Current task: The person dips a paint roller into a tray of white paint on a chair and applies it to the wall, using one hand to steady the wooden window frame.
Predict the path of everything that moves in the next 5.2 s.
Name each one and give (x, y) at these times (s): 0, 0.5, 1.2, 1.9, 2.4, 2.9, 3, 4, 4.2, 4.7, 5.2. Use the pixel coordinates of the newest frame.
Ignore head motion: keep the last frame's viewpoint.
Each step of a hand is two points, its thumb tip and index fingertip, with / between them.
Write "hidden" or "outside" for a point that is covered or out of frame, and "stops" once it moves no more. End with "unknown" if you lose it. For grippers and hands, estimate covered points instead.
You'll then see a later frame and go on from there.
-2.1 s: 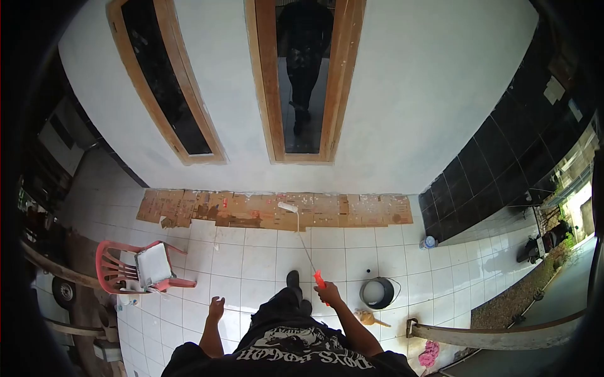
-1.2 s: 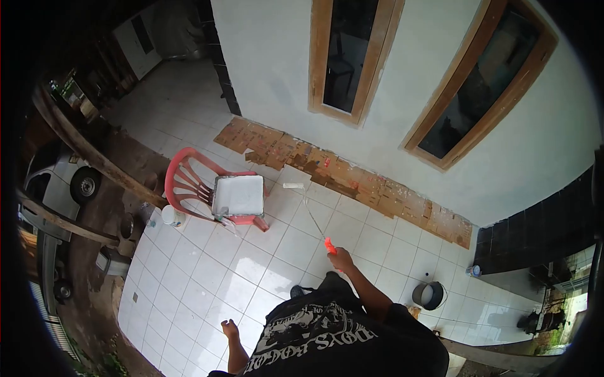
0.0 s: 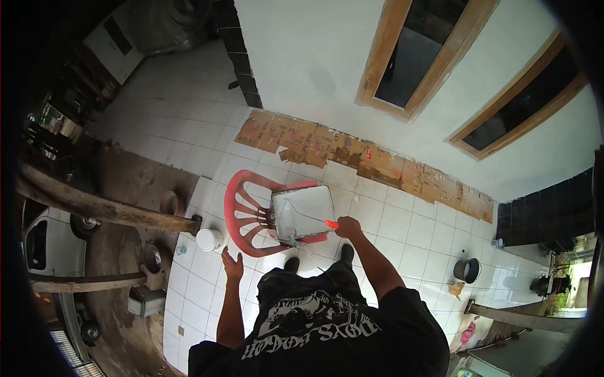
paint roller with orange handle: (310, 217) (322, 243) (319, 241) (316, 237) (319, 246) (342, 255) (372, 260) (540, 194) (559, 181) (586, 173) hidden
left hand: (239, 255)/(226, 246) (257, 230)/(223, 219) (251, 227)/(224, 215) stops
right hand: (338, 232)/(340, 227) (334, 275)/(340, 272) (324, 272)/(330, 273) (320, 266)/(327, 267) (325, 276)/(331, 281) (352, 284)/(353, 290) (378, 290)/(375, 294) (526, 219)/(520, 223) (547, 203)/(544, 204) (576, 183)/(573, 183) (593, 166)/(590, 165)

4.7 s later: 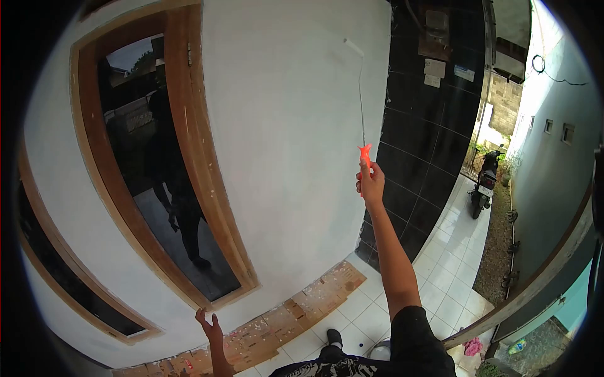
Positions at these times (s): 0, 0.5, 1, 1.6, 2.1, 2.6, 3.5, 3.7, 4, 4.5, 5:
paint roller with orange handle: (362, 115) (368, 55) (359, 77) (367, 58) (366, 60) (352, 89) (346, 91) (346, 95) (345, 69) (331, 124) (327, 110)
left hand: (213, 318)/(202, 309) (232, 245)/(218, 237) (233, 215)/(214, 207) (237, 213)/(219, 204) (240, 210)/(222, 201) (241, 212)/(224, 202) (233, 213)/(215, 200) (222, 200)/(199, 188) (221, 197)/(194, 187) (227, 201)/(195, 193) unknown
right hand: (363, 164)/(360, 170) (371, 81)/(368, 88) (359, 116)/(359, 122) (365, 85)/(365, 92) (363, 88)/(363, 94) (349, 126)/(350, 131) (345, 129)/(345, 134) (344, 131)/(344, 137) (342, 98)/(342, 108) (328, 167)/(329, 169) (321, 151)/(323, 156)

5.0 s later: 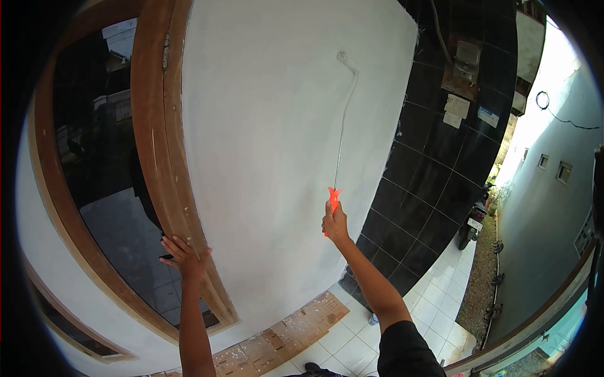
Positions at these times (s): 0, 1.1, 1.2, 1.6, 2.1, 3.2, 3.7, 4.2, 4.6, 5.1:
paint roller with orange handle: (340, 149) (338, 115) (330, 127) (310, 185) (295, 214) (283, 128) (273, 204) (259, 166) (256, 179) (250, 226)
right hand: (328, 202)/(328, 205) (333, 176)/(337, 180) (324, 192)/(329, 194) (312, 248)/(318, 245) (297, 279)/(302, 275) (275, 209)/(284, 210) (270, 277)/(279, 273) (255, 250)/(265, 249) (253, 261)/(261, 260) (251, 300)/(260, 295)

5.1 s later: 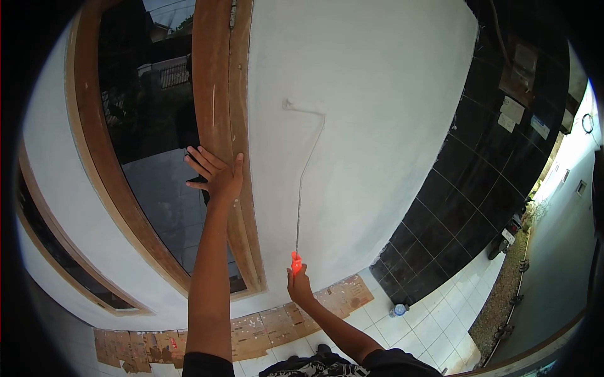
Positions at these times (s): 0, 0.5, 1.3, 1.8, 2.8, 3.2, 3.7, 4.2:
paint roller with orange handle: (300, 196) (310, 116) (290, 182) (287, 152) (285, 96) outside (290, 166) (308, 121)
right hand: (289, 270)/(298, 267) (303, 205)/(312, 205) (284, 262)/(294, 259) (281, 243)/(291, 242) (275, 197)/(287, 199) (299, 83)/(313, 90) (281, 250)/(292, 248) (295, 209)/(305, 211)

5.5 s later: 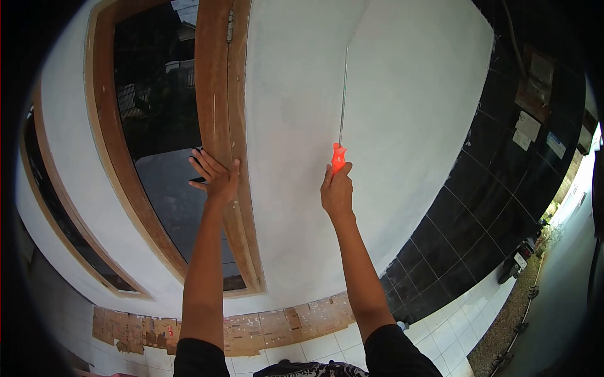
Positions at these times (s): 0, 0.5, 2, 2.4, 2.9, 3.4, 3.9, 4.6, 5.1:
paint roller with orange handle: (344, 85) (332, 185) (295, 237) (299, 155) (283, 273) (276, 346) outside hidden hidden
right hand: (330, 168)/(338, 173) (325, 257)/(333, 257) (281, 294)/(291, 289) (279, 234)/(287, 233) (270, 333)/(277, 330) outside outside unknown

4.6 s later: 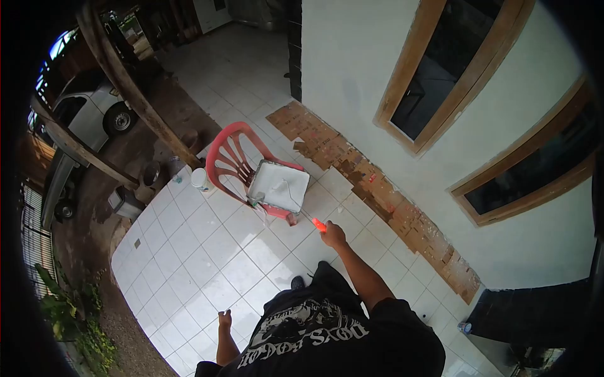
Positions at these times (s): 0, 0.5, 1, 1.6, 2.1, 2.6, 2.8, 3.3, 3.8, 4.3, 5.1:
paint roller with orange handle: (298, 206) (282, 172) (277, 183) (272, 203) (272, 220) (291, 229) (321, 254) (435, 281) (522, 267) (554, 245) (551, 230)
left hand: (228, 308)/(220, 309) (230, 305)/(231, 309) (201, 230)/(198, 233) (220, 165)/(213, 155) (217, 171)/(210, 157) (228, 202)/(224, 179) (248, 221)/(243, 198) (307, 239)/(308, 217) (403, 234)/(400, 226) (522, 208)/(524, 200) (537, 204)/(539, 194)
right hand: (321, 232)/(327, 228) (302, 179)/(304, 176) (291, 206)/(298, 202) (263, 234)/(271, 236) (261, 256)/(268, 260) (286, 257)/(287, 264) (313, 291)/(309, 293) (401, 306)/(395, 305) (498, 288)/(492, 285) (533, 265)/(531, 262) (534, 258)/(533, 258)

